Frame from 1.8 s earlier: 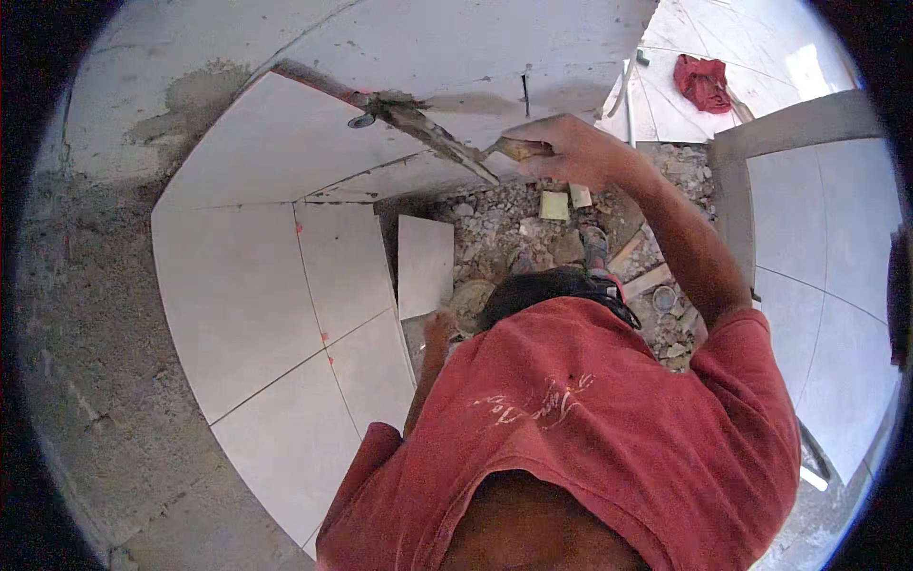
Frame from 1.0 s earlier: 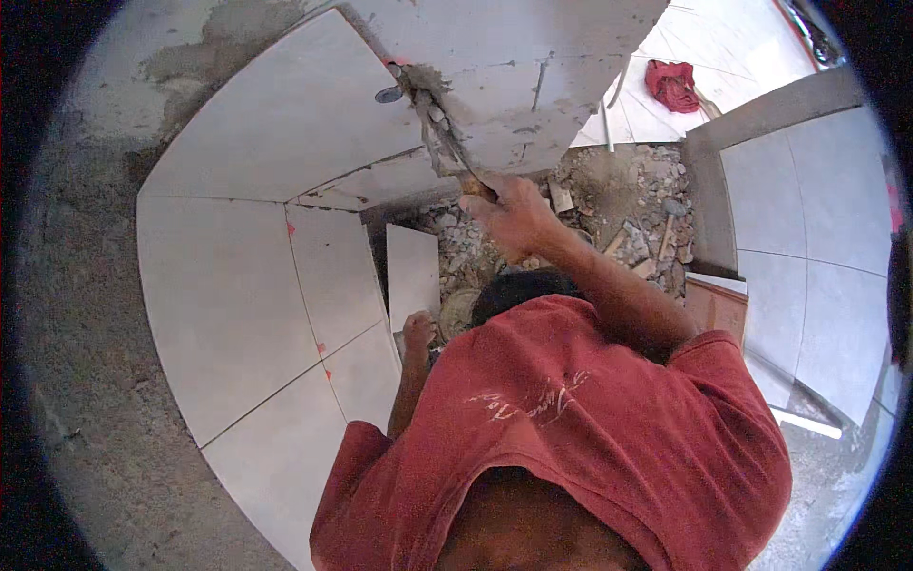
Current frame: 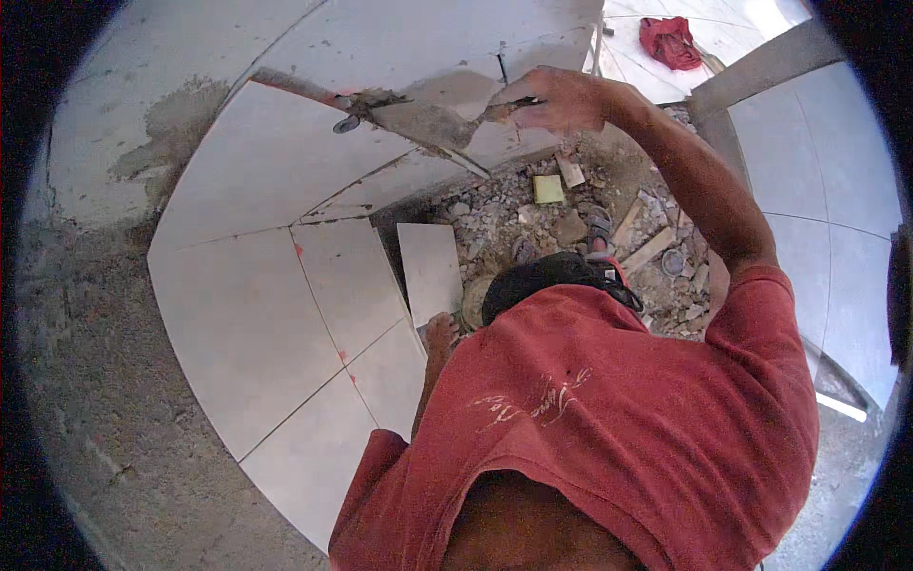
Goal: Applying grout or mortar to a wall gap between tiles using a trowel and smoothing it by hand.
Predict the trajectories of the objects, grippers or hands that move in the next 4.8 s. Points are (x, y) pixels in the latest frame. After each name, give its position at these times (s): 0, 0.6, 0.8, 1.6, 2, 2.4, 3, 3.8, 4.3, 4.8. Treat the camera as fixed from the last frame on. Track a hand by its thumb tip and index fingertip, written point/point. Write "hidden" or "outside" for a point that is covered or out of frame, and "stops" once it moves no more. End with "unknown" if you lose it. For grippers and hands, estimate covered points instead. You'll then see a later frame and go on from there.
pointed trowel with wooden handle: (464, 126) (460, 156) (444, 162) (450, 157) (455, 159) (457, 148) (456, 136) (449, 110) (572, 158) (519, 267)
left hand: (447, 317)/(449, 318) (439, 315)/(439, 313) (439, 323)/(439, 322) (443, 324)/(448, 321) (443, 320)/(448, 321) (445, 325)/(448, 323) (517, 369)/(515, 363) (517, 363)/(510, 355) (563, 378)/(567, 377) (602, 397)/(604, 393)
right hand: (516, 124)/(499, 107) (507, 177)/(489, 147) (495, 178)/(476, 153) (501, 167)/(485, 134) (497, 176)/(481, 146) (507, 152)/(484, 126) (505, 134)/(484, 116) (499, 107)/(475, 95) (585, 173)/(561, 151) (518, 260)/(508, 258)

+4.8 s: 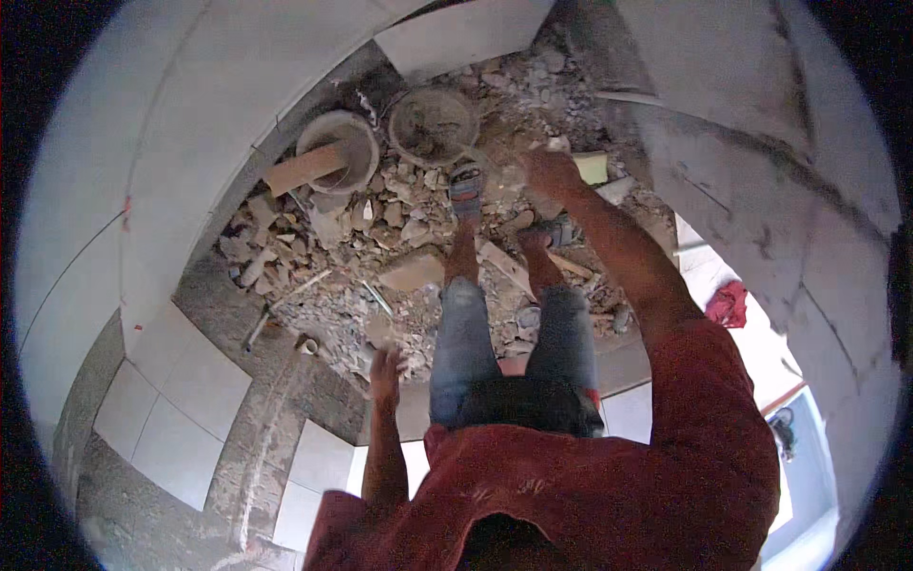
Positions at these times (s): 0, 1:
pointed trowel with wooden handle: (511, 174) (457, 140)
left hand: (392, 356)/(395, 349) (411, 404)/(415, 403)
right hand: (523, 173)/(519, 155) (490, 144)/(484, 132)

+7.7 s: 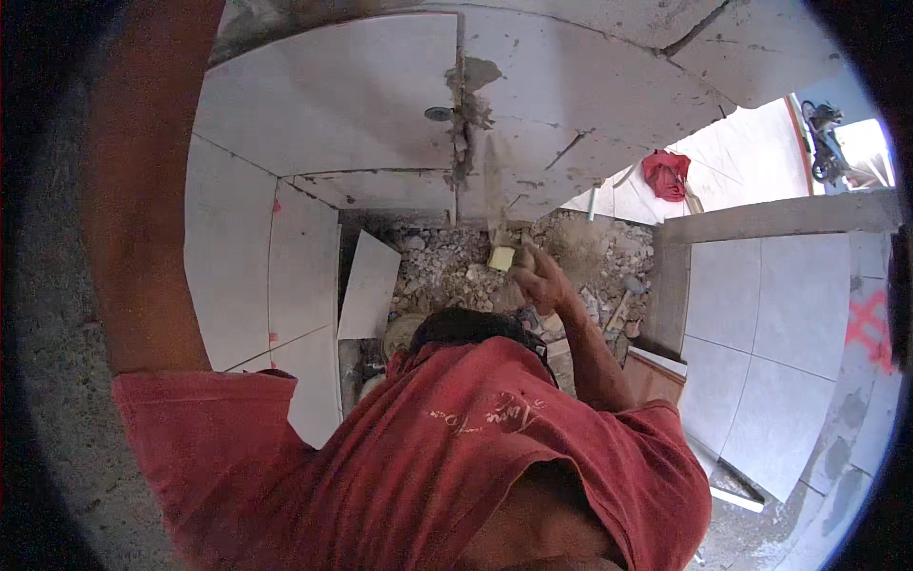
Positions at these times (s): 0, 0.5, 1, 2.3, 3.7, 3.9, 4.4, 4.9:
pointed trowel with wooden handle: (502, 228) (504, 238) (509, 260) (448, 333) (437, 335) (444, 330) (441, 338) (442, 339)
right hand: (516, 278)/(512, 261) (524, 279)/(535, 256) (533, 287)/(534, 260) (460, 324)/(446, 318) (449, 322)/(444, 321) (456, 320)/(451, 318) (459, 331)/(451, 329) (458, 329)/(452, 322)

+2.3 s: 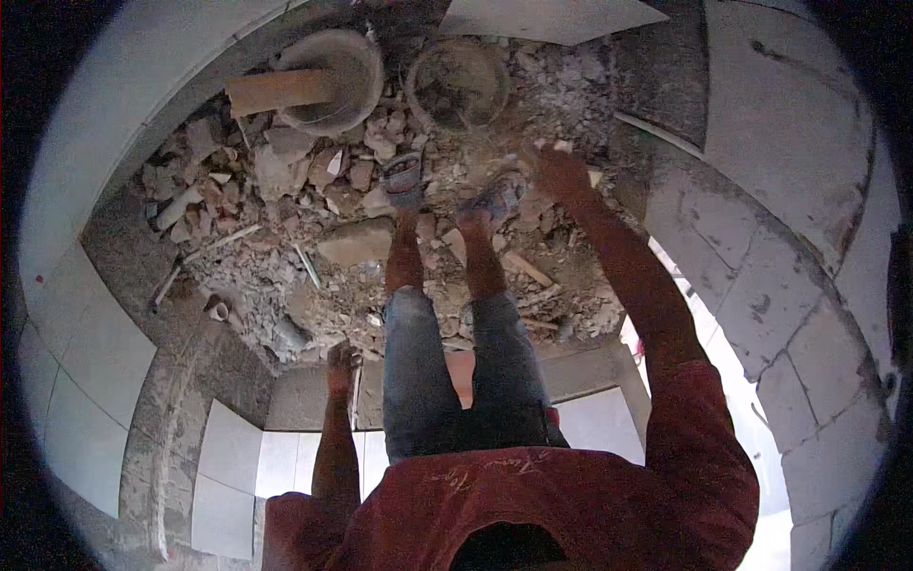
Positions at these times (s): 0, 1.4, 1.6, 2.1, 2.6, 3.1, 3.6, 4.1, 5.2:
pointed trowel with wooden handle: (506, 154) (492, 131) (508, 144) (550, 176) (506, 153) (604, 226) (754, 354) (788, 354) (825, 437)
left hand: (344, 350)/(347, 343) (333, 360)/(334, 354) (334, 357)/(335, 350) (318, 328)/(314, 313) (341, 307)/(340, 288) (315, 322)/(313, 312) (372, 117)/(380, 86) (393, 116)/(407, 97) (423, 83)/(432, 63)
right hand: (531, 174)/(532, 147) (522, 151)/(516, 139) (534, 165)/(528, 152) (572, 212)/(562, 188) (533, 180)/(534, 162) (627, 273)/(613, 237) (715, 399)/(726, 366) (748, 386)/(750, 368) (792, 472)/(801, 449)

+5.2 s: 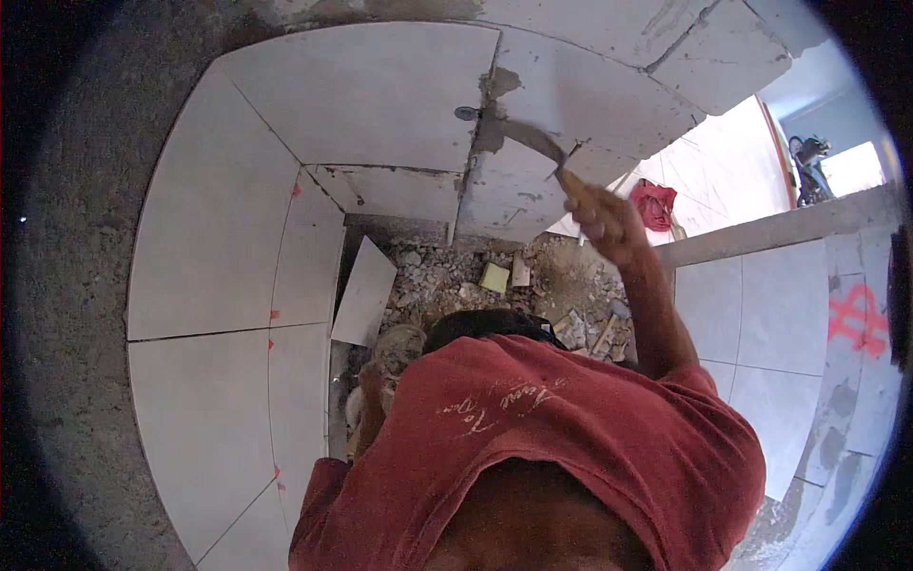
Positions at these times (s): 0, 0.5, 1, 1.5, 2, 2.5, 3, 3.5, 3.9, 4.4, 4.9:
pointed trowel with wooden handle: (553, 160) (524, 181) (544, 165) (548, 179) (529, 208) (532, 179) (518, 213) (471, 201) (498, 208) (491, 224) (501, 213)
left hand: (390, 372)/(382, 363) (377, 359)/(370, 349) (377, 365)/(372, 354) (364, 361)/(363, 351) (370, 380)/(368, 376) (382, 377)/(377, 371) (385, 396)/(377, 391) (389, 407)/(380, 401) (395, 410)/(383, 404) (374, 414)/(374, 410) (407, 417)/(407, 417)
right hand: (595, 191)/(571, 188) (534, 220)/(530, 214) (582, 208)/(560, 202) (575, 219)/(569, 203) (546, 245)/(539, 230) (550, 213)/(531, 202) (538, 256)/(544, 228) (487, 248)/(492, 221) (520, 255)/(523, 226) (511, 263)/(512, 240) (524, 250)/(516, 237)

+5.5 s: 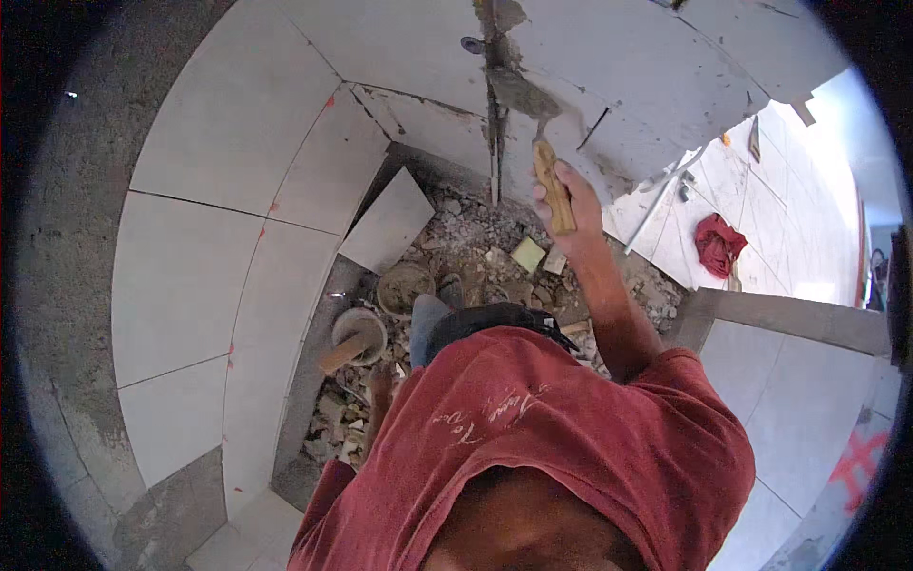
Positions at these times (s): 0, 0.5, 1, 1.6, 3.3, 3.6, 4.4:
pointed trowel with wooden handle: (538, 128) (477, 247) (446, 291) (428, 292) (568, 151) (546, 161) (551, 123)
left hand: (387, 363)/(391, 364) (398, 385)/(399, 380) (452, 493)/(457, 492) (458, 498)/(465, 499) (423, 376)/(424, 374) (425, 391)/(423, 386) (409, 374)/(409, 370)
right hand: (563, 170)/(543, 160) (509, 274)/(506, 254) (447, 283)/(447, 276) (435, 282)/(433, 273) (593, 181)/(589, 181) (584, 190)/(577, 188) (583, 134)/(568, 139)

